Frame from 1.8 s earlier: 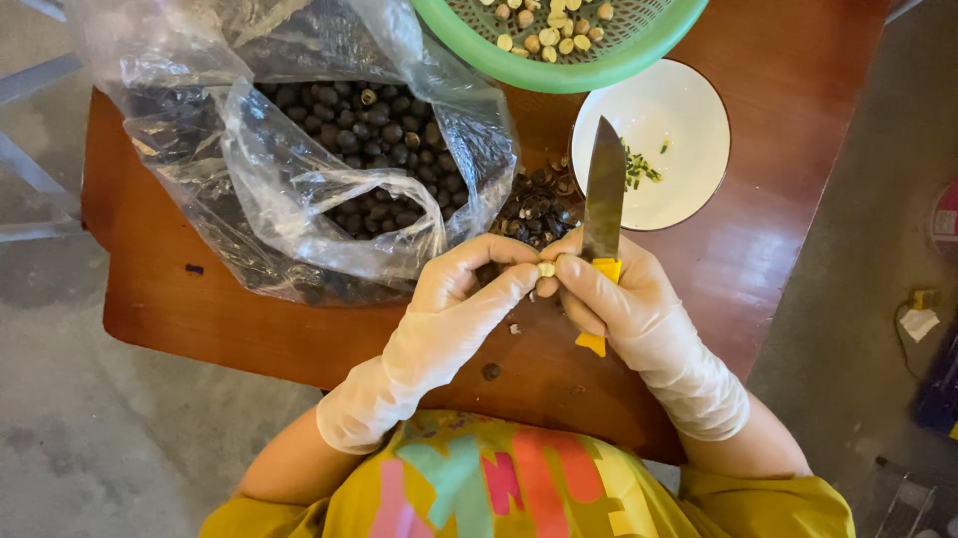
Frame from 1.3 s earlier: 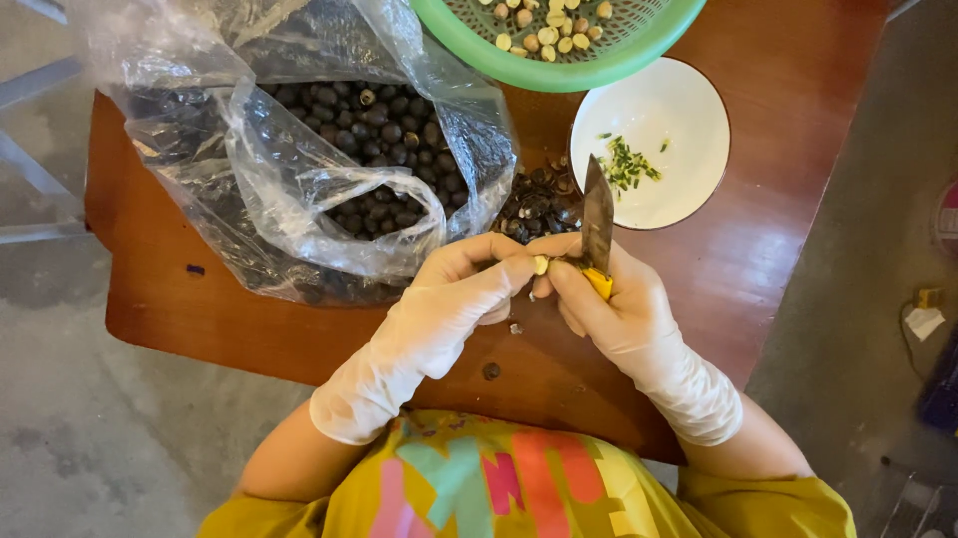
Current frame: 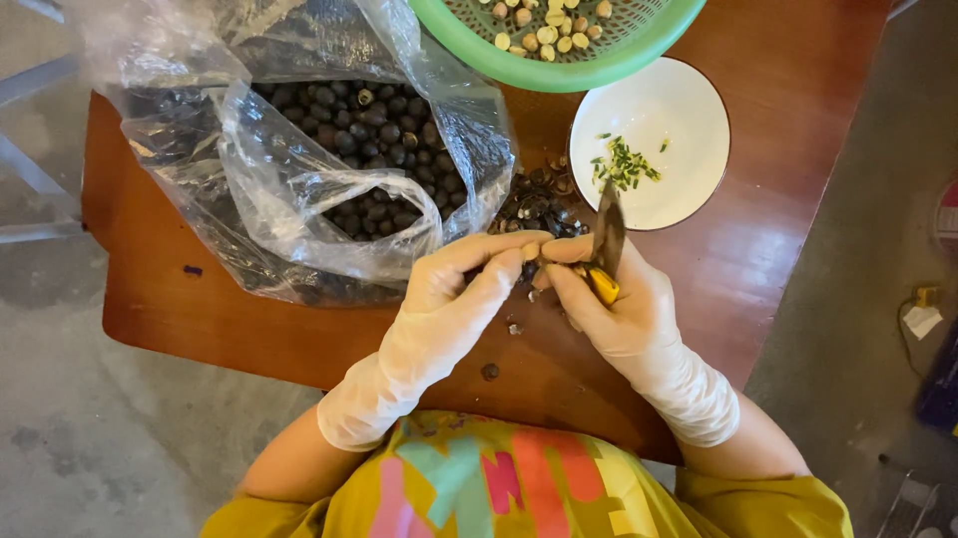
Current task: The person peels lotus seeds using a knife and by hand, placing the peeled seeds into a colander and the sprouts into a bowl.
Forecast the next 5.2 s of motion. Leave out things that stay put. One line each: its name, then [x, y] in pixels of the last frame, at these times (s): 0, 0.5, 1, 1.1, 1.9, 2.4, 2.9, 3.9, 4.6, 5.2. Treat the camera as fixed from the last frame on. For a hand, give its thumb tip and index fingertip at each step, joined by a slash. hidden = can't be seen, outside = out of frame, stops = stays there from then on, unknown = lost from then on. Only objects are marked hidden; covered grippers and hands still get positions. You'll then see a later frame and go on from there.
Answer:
knife with yellow handle: [606, 260] [620, 241] [616, 252] [597, 275] [619, 265] [614, 279] [708, 205] [612, 273] [634, 234] [726, 11]
lotus seed half with green sprout: hidden hidden hidden hidden [566, 268] [563, 265] [554, 255] [554, 272] [580, 252] hidden
left hand: [517, 264]/[542, 245] [509, 164]/[517, 135] [531, 230]/[541, 208] [541, 267]/[552, 249] [549, 270]/[563, 257] [546, 259]/[555, 263] [541, 255]/[552, 253] [543, 266]/[547, 256] [546, 261]/[540, 244] [538, 266]/[560, 246]
right hand: [559, 276]/[558, 250] [579, 264]/[579, 231] [567, 287]/[575, 234] [553, 299]/[570, 238] [581, 286]/[583, 235] [573, 278]/[591, 259] [673, 203]/[686, 174] [569, 281]/[583, 263] [598, 257]/[591, 252] [688, 27]/[698, 2]

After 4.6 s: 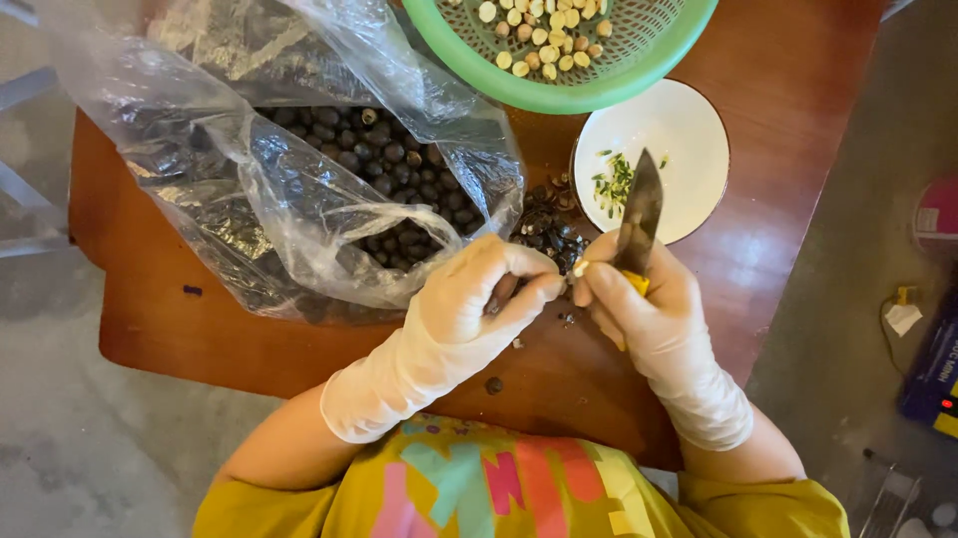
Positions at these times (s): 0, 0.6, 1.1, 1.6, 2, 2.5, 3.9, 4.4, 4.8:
knife with yellow handle: [635, 251] [732, 40] [613, 275] [566, 287] [559, 298] [554, 312] [554, 287] [558, 290] [555, 309]
whole lotus seed: hidden hidden [524, 248] [538, 258] [544, 263] [542, 279] hidden hidden hidden
left hand: [548, 282]/[542, 267] [540, 286]/[561, 266] [524, 264]/[544, 248] [528, 282]/[541, 243] [523, 285]/[540, 254] [514, 293]/[539, 264] [551, 289]/[547, 274] [550, 300]/[560, 289] [551, 302]/[548, 291]
right hand: [599, 274]/[592, 268] [693, 54]/[703, 30] [632, 305]/[621, 214] [579, 324]/[568, 255] [574, 325]/[575, 264] [569, 335]/[567, 269] [573, 319]/[567, 282] [583, 326]/[566, 284] [575, 333]/[570, 279]

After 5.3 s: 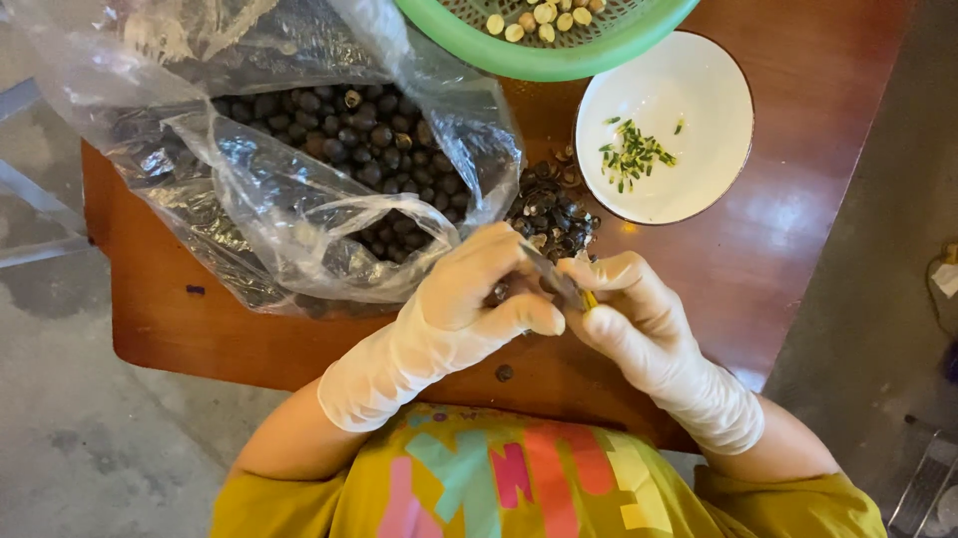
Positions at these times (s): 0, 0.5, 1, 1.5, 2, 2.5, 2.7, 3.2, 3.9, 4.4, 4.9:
whole lotus seed: hidden [553, 286] [549, 272] [550, 270] [550, 273] [549, 277] [549, 274] [543, 272] [536, 270] [542, 271] [544, 272]
left hand: [554, 312]/[544, 287] [557, 303]/[543, 290] [545, 295]/[544, 263] [564, 294]/[549, 252] [550, 296]/[536, 277] [536, 294]/[534, 268] [537, 290]/[535, 268] [559, 298]/[541, 276] [543, 284]/[523, 265] [525, 276]/[529, 259] [539, 295]/[527, 270]
right hand: [595, 317]/[573, 279] [601, 316]/[579, 291] [583, 324]/[566, 268] [595, 311]/[579, 279] [584, 321]/[563, 271] [581, 328]/[569, 270] [583, 325]/[573, 275] [594, 313]/[572, 279] [594, 320]/[572, 245] [580, 319]/[560, 250] [586, 315]/[564, 260]

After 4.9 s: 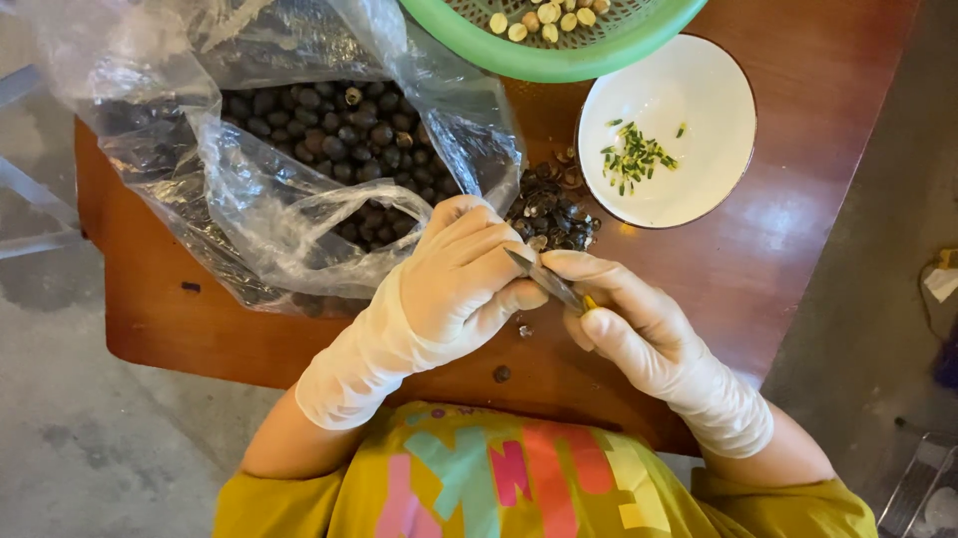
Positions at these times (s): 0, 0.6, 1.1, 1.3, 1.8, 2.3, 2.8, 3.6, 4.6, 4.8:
knife with yellow handle: [557, 285] [560, 302] [587, 286] [561, 292] [579, 290] [555, 302] [557, 292] [554, 304] [554, 301] [557, 294]
left hand: [543, 296]/[532, 270] [540, 295]/[543, 274] [555, 290]/[544, 269] [531, 282]/[541, 259] [546, 292]/[538, 276] [536, 293]/[531, 267] [537, 286]/[537, 269] [540, 290]/[534, 268] [544, 275]/[539, 266] [551, 279]/[539, 275]
right hand: [589, 317]/[568, 261] [580, 322]/[576, 258] [606, 314]/[570, 262] [591, 321]/[568, 254] [615, 319]/[566, 277] [579, 321]/[570, 266] [588, 315]/[572, 267] [577, 322]/[571, 267] [579, 332]/[563, 257] [585, 327]/[562, 261]

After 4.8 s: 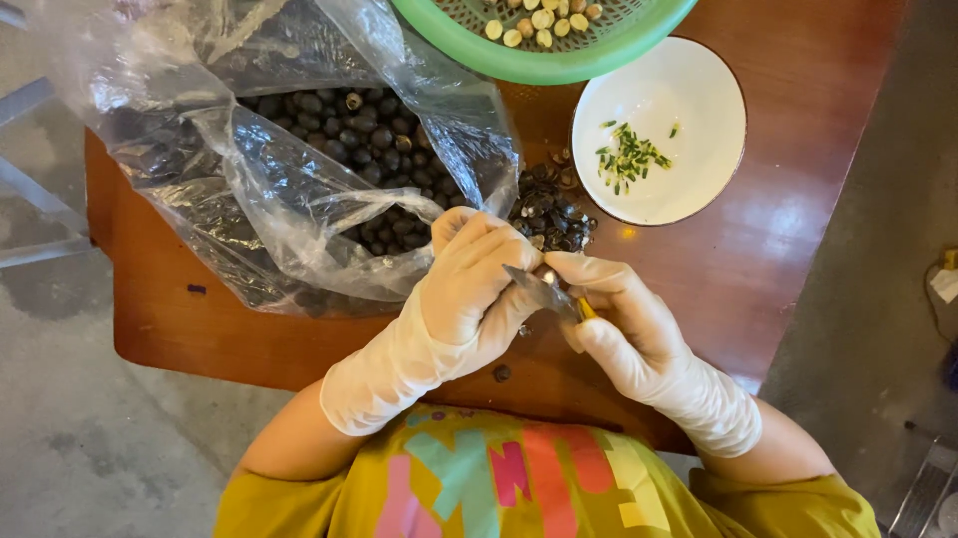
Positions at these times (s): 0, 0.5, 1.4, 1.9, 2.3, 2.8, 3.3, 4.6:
knife with yellow handle: [555, 296] [559, 295] [570, 280] [596, 285] [557, 304] [563, 284] [575, 310] [558, 310]
whole lotus seed: [548, 276] [548, 277] [537, 268] [531, 264] [538, 274] [536, 273] [533, 271] [549, 288]
left hand: [549, 281]/[537, 276] [551, 289]/[543, 286] [550, 294]/[546, 270] [533, 280]/[552, 235] [531, 285]/[548, 253] [550, 291]/[551, 256] [537, 279]/[557, 245] [544, 297]/[569, 260]
right hand: [583, 328]/[560, 263] [590, 323]/[565, 267] [598, 304]/[594, 264] [618, 314]/[585, 248] [578, 327]/[567, 266] [593, 316]/[573, 266] [606, 340]/[579, 280] [588, 335]/[561, 286]

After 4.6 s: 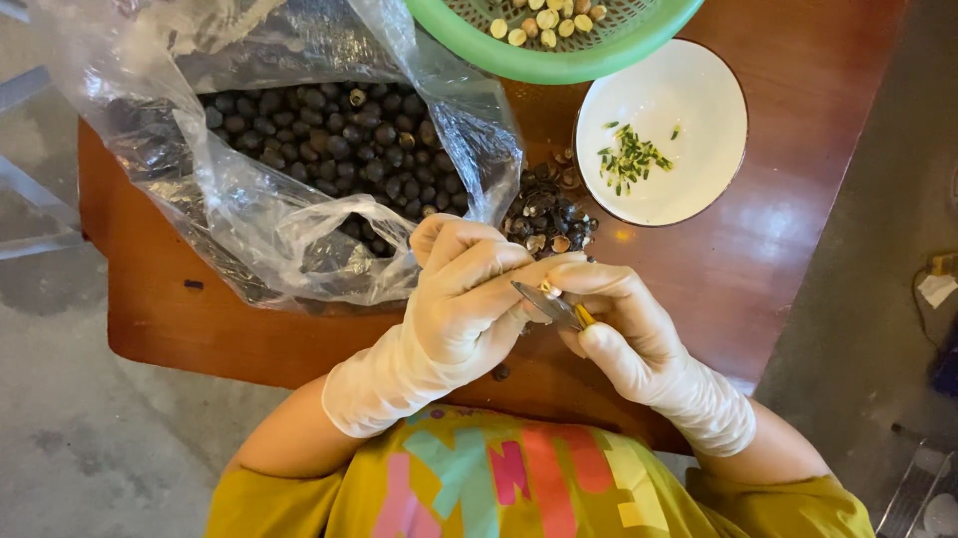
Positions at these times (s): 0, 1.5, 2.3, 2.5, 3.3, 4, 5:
knife with yellow handle: [560, 309] [627, 324] [595, 318] [608, 317] [626, 297] [636, 272] [738, 189]
whole lotus seed: [551, 287] [562, 267] [560, 266] [565, 268] [569, 268] [575, 269] [565, 277]
left hand: [545, 296]/[572, 259] [554, 287]/[563, 268] [550, 290]/[563, 283] [552, 292]/[562, 286] [558, 297]/[559, 276] [573, 296]/[569, 247] [565, 293]/[550, 273]
right hand: [590, 335]/[563, 285] [594, 305]/[598, 257] [574, 279]/[579, 261] [579, 273]/[588, 259] [595, 270]/[596, 259] [598, 268]/[608, 260] [693, 194]/[687, 174]

